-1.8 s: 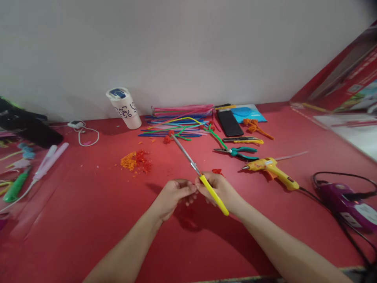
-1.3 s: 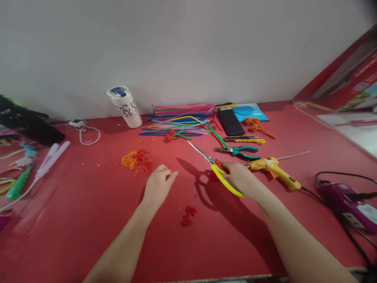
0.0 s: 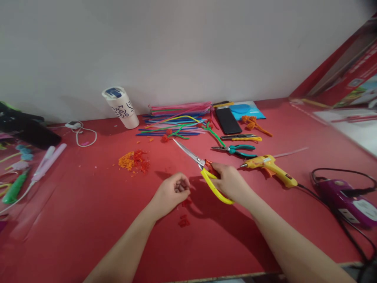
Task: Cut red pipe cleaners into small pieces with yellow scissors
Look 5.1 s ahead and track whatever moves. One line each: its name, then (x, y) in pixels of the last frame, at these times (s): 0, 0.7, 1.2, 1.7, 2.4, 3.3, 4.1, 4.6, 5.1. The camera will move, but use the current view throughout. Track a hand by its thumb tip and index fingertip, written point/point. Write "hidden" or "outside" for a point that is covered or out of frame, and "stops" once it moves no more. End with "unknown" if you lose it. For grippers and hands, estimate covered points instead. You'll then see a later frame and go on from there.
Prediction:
yellow-handled scissors: (203, 167) (198, 175) (198, 174) (203, 169) (196, 173) (192, 184) (191, 183) stops
short red pipe cleaner piece: (188, 193) (193, 191) (192, 188) (193, 189) (191, 184) (164, 167) stops
left hand: (188, 193)/(188, 190) (191, 192)/(187, 184) (190, 190)/(188, 183) (190, 189)/(187, 182) (190, 186)/(192, 186) (163, 166)/(163, 166) (162, 165)/(162, 167) (162, 166)/(163, 167) (164, 166)/(165, 168)
right hand: (209, 179)/(212, 178) (196, 189)/(198, 191) (193, 185)/(198, 191) (194, 183)/(199, 189) (194, 183)/(201, 185) (193, 193)/(201, 188) (192, 192)/(201, 189) (193, 193)/(202, 191) (192, 189)/(203, 191)

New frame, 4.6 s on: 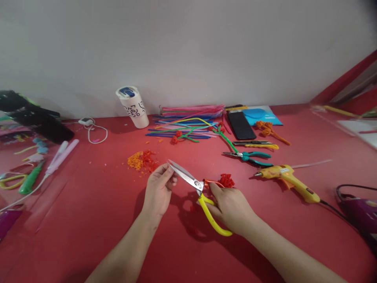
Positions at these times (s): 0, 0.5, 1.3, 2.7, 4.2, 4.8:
yellow-handled scissors: (201, 189) (201, 186) (212, 177) (201, 188) (212, 179) (203, 186)
short red pipe cleaner piece: (174, 169) (176, 168) (204, 192) (175, 169) (206, 193) (177, 170)
left hand: (173, 169)/(174, 171) (176, 170)/(176, 172) (204, 193)/(203, 194) (174, 170)/(174, 172) (206, 196)/(204, 195) (176, 172)/(176, 171)
right hand: (203, 199)/(212, 198) (202, 196)/(213, 199) (207, 191)/(211, 193) (203, 198)/(213, 196) (206, 191)/(211, 194) (203, 198)/(211, 192)

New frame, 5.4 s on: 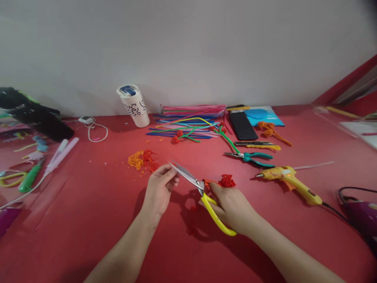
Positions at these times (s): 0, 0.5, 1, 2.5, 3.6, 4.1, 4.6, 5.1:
yellow-handled scissors: (203, 189) (202, 189) (204, 188) (211, 178) (200, 188) (200, 188) (206, 184) (205, 181)
short red pipe cleaner piece: (177, 169) (177, 168) (178, 167) (203, 192) (174, 170) (174, 169) (181, 168) (188, 174)
left hand: (176, 171)/(175, 171) (176, 170)/(175, 170) (179, 172)/(179, 173) (204, 193)/(202, 191) (173, 172)/(173, 171) (173, 171)/(173, 170) (180, 172)/(181, 172) (188, 178)/(188, 179)
right hand: (202, 199)/(212, 196) (203, 199)/(213, 198) (202, 197)/(214, 199) (209, 191)/(211, 192) (202, 197)/(212, 194) (203, 198)/(213, 196) (202, 194)/(214, 198) (204, 192)/(211, 193)

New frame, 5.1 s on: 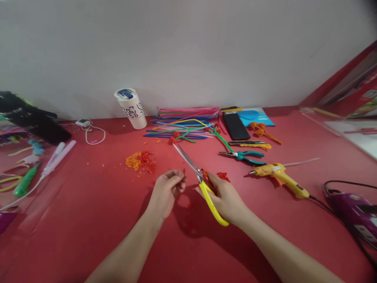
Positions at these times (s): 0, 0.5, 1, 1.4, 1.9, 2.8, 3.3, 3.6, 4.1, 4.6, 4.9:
yellow-handled scissors: (201, 178) (213, 171) (214, 171) (215, 170) (218, 168) (209, 176) (206, 180) (204, 181) (201, 185) stops
short red pipe cleaner piece: (184, 172) (199, 184) (199, 183) (202, 187) hidden hidden hidden hidden hidden hidden hidden
short red pipe cleaner piece: hidden hidden hidden hidden hidden (200, 191) (202, 190) (190, 179) (174, 167) stops
left hand: (184, 175)/(184, 177) (199, 187)/(201, 192) (198, 186)/(199, 190) (201, 190)/(200, 193) (187, 187)/(189, 183) (198, 192)/(196, 189) (203, 194)/(200, 193) (191, 182)/(188, 179) (173, 170)/(171, 169) stops

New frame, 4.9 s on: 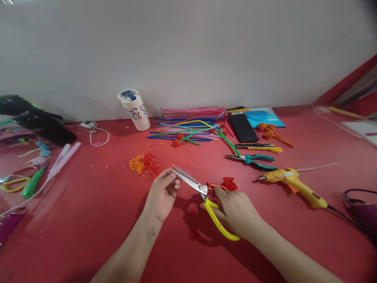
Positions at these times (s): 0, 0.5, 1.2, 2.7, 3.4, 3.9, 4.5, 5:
yellow-handled scissors: (205, 193) (205, 193) (220, 180) (206, 193) (206, 192) (221, 182) (215, 185) (206, 190)
short red pipe cleaner piece: (177, 173) (177, 172) (206, 197) (178, 174) (178, 173) (206, 197) (205, 193) (178, 170)
left hand: (176, 174)/(174, 173) (176, 174)/(173, 173) (207, 201)/(207, 203) (178, 175)/(178, 174) (177, 175)/(177, 174) (206, 200)/(206, 202) (202, 194)/(201, 194) (178, 175)/(178, 175)
right hand: (209, 202)/(217, 200) (210, 202)/(218, 201) (209, 192)/(209, 193) (206, 202)/(218, 202) (208, 201)/(218, 202) (209, 193)/(208, 192) (211, 195)/(218, 198) (205, 203)/(215, 198)

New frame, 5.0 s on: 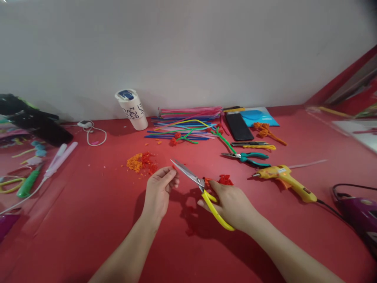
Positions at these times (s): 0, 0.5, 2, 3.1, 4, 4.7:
yellow-handled scissors: (203, 187) (200, 189) (214, 179) (200, 190) (201, 189) (212, 179)
short red pipe cleaner piece: (175, 168) (173, 170) (203, 193) (173, 171) (174, 169) (203, 193)
left hand: (175, 172)/(176, 172) (172, 171)/(172, 172) (202, 195)/(205, 198) (172, 171)/(172, 171) (175, 172)/(175, 171) (203, 194)/(201, 194)
right hand: (202, 199)/(211, 194) (202, 199)/(212, 197) (204, 191)/(207, 192) (201, 200)/(209, 198) (201, 198)/(212, 200) (205, 192)/(209, 194)

